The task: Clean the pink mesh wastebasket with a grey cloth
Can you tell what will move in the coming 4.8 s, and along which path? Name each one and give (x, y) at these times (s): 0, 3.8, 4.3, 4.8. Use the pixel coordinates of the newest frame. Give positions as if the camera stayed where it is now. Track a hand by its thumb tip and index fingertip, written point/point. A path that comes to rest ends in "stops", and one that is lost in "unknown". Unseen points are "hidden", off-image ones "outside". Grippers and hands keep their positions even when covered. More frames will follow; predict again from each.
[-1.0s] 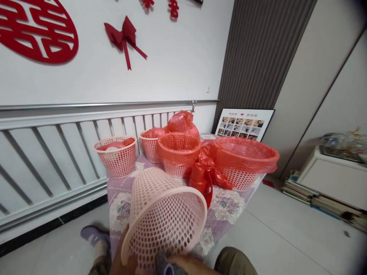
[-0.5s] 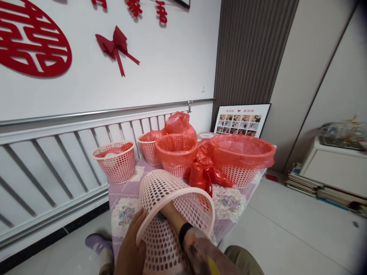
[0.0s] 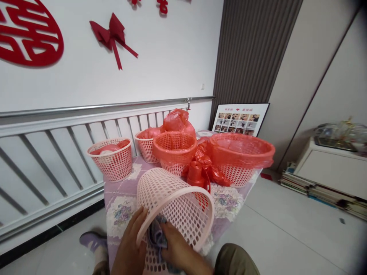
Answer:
grey cloth: (158, 235) hidden hidden (164, 226)

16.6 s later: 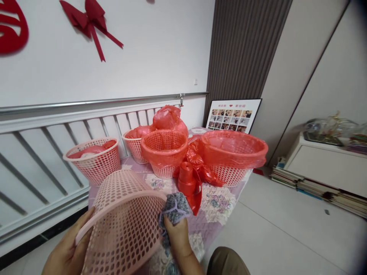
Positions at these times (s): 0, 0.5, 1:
pink mesh wastebasket: (123, 222) (120, 227) (113, 231)
grey cloth: (175, 209) (174, 204) (122, 199)
left hand: (89, 226)/(91, 210) (80, 241)/(81, 233) (75, 246)/(69, 228)
right hand: (165, 214)/(165, 209) (167, 207)/(167, 198) (127, 206)/(121, 188)

